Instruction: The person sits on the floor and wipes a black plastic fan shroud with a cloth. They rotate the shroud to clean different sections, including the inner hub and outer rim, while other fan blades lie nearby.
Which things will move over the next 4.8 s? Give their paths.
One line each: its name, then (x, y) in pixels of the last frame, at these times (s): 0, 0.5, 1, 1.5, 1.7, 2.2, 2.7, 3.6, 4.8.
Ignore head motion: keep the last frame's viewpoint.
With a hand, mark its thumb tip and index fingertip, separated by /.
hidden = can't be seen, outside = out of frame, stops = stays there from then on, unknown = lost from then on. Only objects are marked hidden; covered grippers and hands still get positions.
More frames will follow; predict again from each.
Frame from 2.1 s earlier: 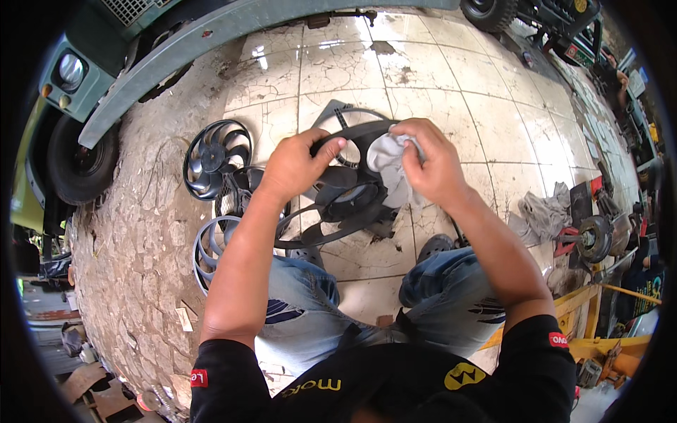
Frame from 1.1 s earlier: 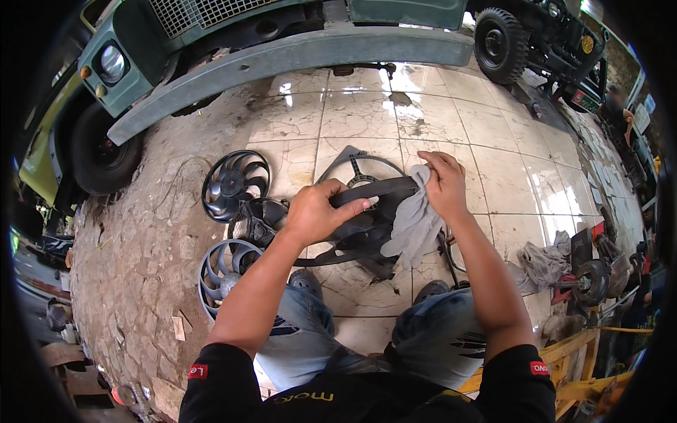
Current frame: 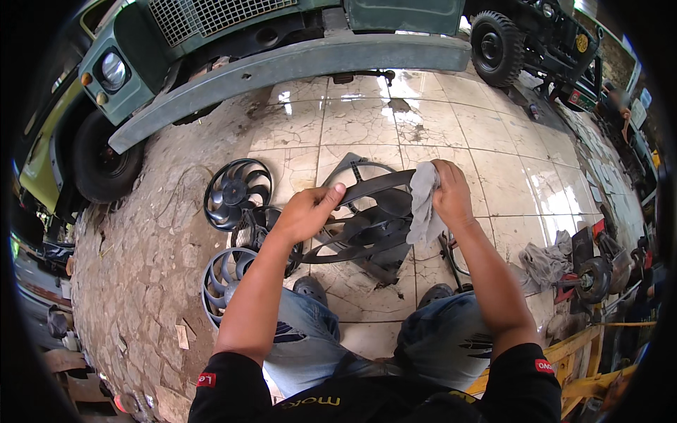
black plastic ringed fan: (368, 219) (361, 236) (364, 228) (359, 213) (357, 210) (356, 211) stops
light grey cloth: (424, 203) (399, 218) (401, 207) (393, 188) (382, 198) (383, 194) (394, 200) (395, 204) (373, 194)
left hand: (343, 187)/(331, 206) (357, 192)/(347, 201) (347, 207)/(339, 193) (345, 203)/(340, 185) (343, 205)/(336, 192) (335, 213)/(330, 197) (342, 210)/(336, 199) (340, 212)/(335, 200) (341, 205)/(335, 186)
right hand: (440, 185)/(433, 160) (414, 199)/(405, 179) (422, 184)/(412, 166) (412, 183)/(400, 158) (404, 194)/(389, 164) (401, 192)/(397, 161) (410, 193)/(410, 160) (408, 188)/(408, 163) (396, 191)/(391, 171)

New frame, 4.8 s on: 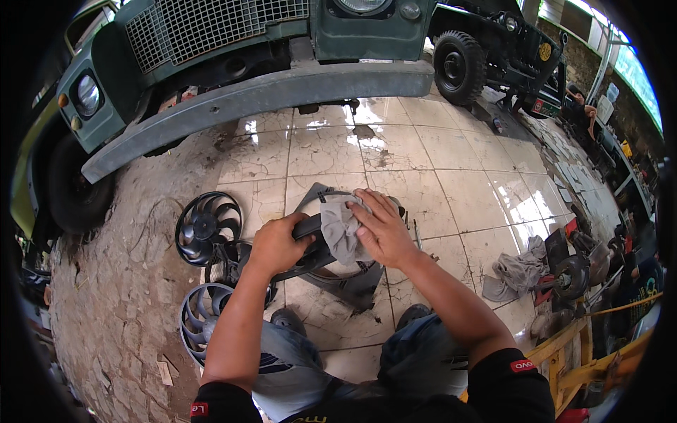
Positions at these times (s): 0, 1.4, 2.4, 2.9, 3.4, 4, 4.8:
black plastic ringed fan: (322, 243) (342, 238) (333, 244) (336, 247) (331, 240) (335, 239) (334, 254)
light grey cloth: (342, 226) (377, 190) (420, 223) (343, 203) (388, 230) (385, 242) (361, 233)
left hand: (312, 239)/(305, 220) (309, 237)/(302, 224) (291, 230)/(281, 213) (298, 225)/(288, 215) (293, 222)/(283, 212) (295, 215)/(283, 207) (311, 233)/(313, 227)
right hand: (365, 222)/(358, 202) (389, 216)/(381, 187) (368, 211)/(356, 194) (363, 228)/(345, 202) (396, 230)/(382, 195) (406, 228)/(402, 204) (379, 217)/(366, 194)

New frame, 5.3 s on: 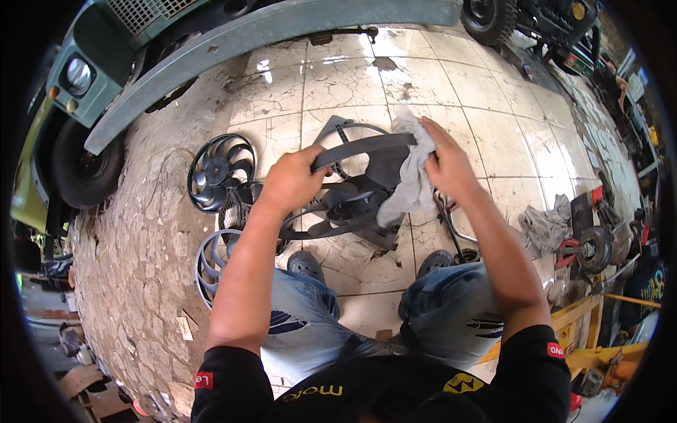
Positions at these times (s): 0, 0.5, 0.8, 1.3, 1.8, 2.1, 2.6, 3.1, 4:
black plastic ringed fan: (354, 192) (353, 192) (363, 188) (362, 194) (369, 189) (363, 193) (356, 196) (352, 198) (353, 191)
light grey cloth: (410, 174) (411, 174) (461, 147) (431, 171) (420, 175) (386, 134) (417, 157) (421, 171) (388, 150)
left hand: (321, 168)/(324, 163) (319, 171)/(321, 170) (324, 168)/(324, 163) (329, 178)/(326, 169) (337, 169)/(338, 155) (344, 169)/(344, 156) (331, 173)/(332, 167) (318, 180)/(312, 174) (342, 180)/(326, 171)
right hand: (431, 153)/(420, 122) (451, 152)/(436, 129) (475, 130)/(474, 120) (441, 140)/(445, 136) (438, 145)/(446, 135) (390, 165)/(393, 142) (430, 161)/(418, 132) (430, 163)/(426, 136) (401, 176)/(381, 140)

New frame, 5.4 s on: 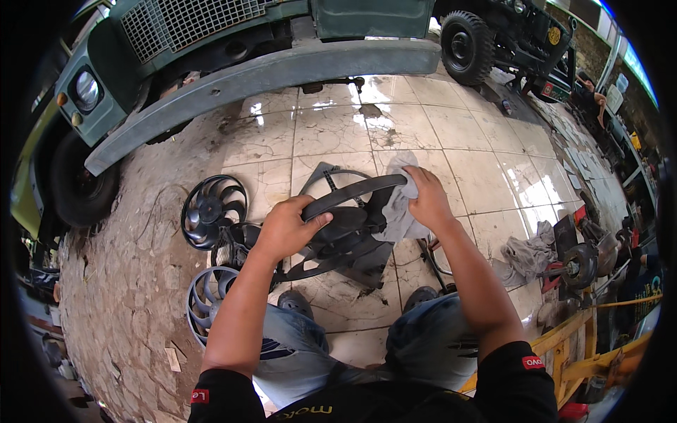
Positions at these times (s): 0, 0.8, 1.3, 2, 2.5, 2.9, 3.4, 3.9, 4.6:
black plastic ringed fan: (344, 227) (345, 238) (347, 228) (350, 234) (348, 231) (352, 226) (355, 228) (352, 233) (358, 236)
light grey cloth: (400, 203) (404, 199) (407, 218) (365, 183) (388, 180) (401, 214) (387, 180) (385, 197) (401, 196)
left hand: (331, 218)/(315, 214) (330, 228)/(315, 221) (330, 219)/(314, 212) (325, 221)/(308, 214) (326, 219)/(308, 211) (324, 218)/(308, 214) (323, 219)/(307, 214) (308, 219)/(297, 207) (330, 225)/(332, 223)
right hand: (411, 200)/(403, 169) (412, 212)/(401, 181) (421, 196)/(417, 174) (381, 205)/(361, 179) (400, 201)/(387, 169) (409, 195)/(402, 169) (398, 196)/(391, 172) (398, 204)/(387, 186) (409, 204)/(401, 184)

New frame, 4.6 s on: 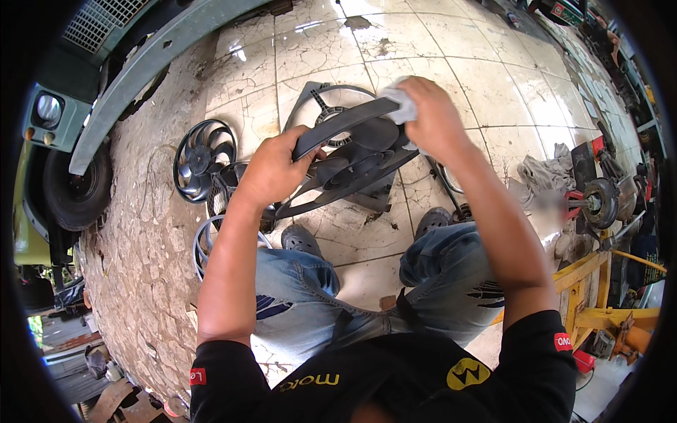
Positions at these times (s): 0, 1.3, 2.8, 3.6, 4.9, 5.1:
black plastic ringed fan: (351, 159) (360, 149) (358, 153) (350, 154) (330, 171) (318, 172)
light grey cloth: (400, 105) (429, 134) (446, 132) (412, 116) (381, 139) (374, 154)
left hand: (314, 149)/(317, 147) (301, 150)/(310, 143) (318, 146)/(323, 134) (309, 146)/(319, 138) (311, 148)/(298, 124) (285, 145)/(284, 127)
right hand: (411, 114)/(398, 91) (437, 109)/(433, 86) (457, 107)/(453, 84) (421, 99)/(410, 70) (382, 124)/(362, 98) (381, 141)/(367, 114)

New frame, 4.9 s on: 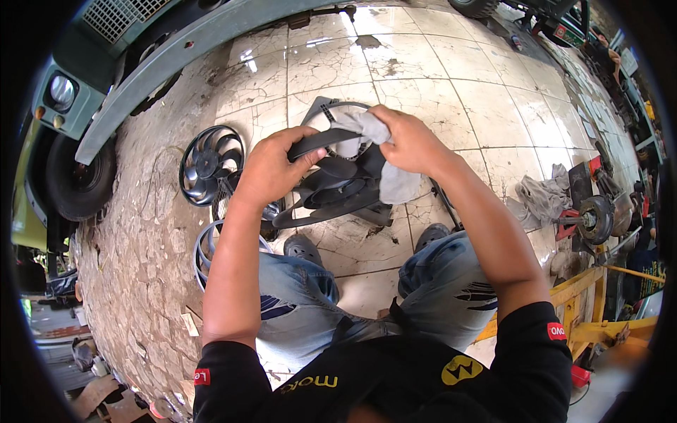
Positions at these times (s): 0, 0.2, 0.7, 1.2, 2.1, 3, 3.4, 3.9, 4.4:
black plastic ringed fan: (338, 180) (326, 181) (319, 156) (277, 149) (308, 153) (291, 161) (297, 157) stops
light grey cloth: (386, 153) (379, 167) (383, 134) (319, 168) (410, 127) (320, 110) (320, 100) (321, 105) (316, 110)
left hand: (322, 158)/(310, 134) (297, 153)/(297, 136) (259, 113)/(239, 91) (266, 113)/(272, 124) (266, 152)/(257, 107) (282, 146)/(272, 99) (288, 144)/(277, 95) (294, 149)/(282, 97) (289, 151)/(278, 97)
right hand: (388, 139)/(370, 114) (387, 155)/(374, 129) (394, 139)/(393, 122) (348, 197)/(343, 164) (430, 115)/(421, 97) (320, 138)/(306, 124) (311, 113)/(306, 93) (317, 99)/(316, 79) (313, 122)/(302, 99)

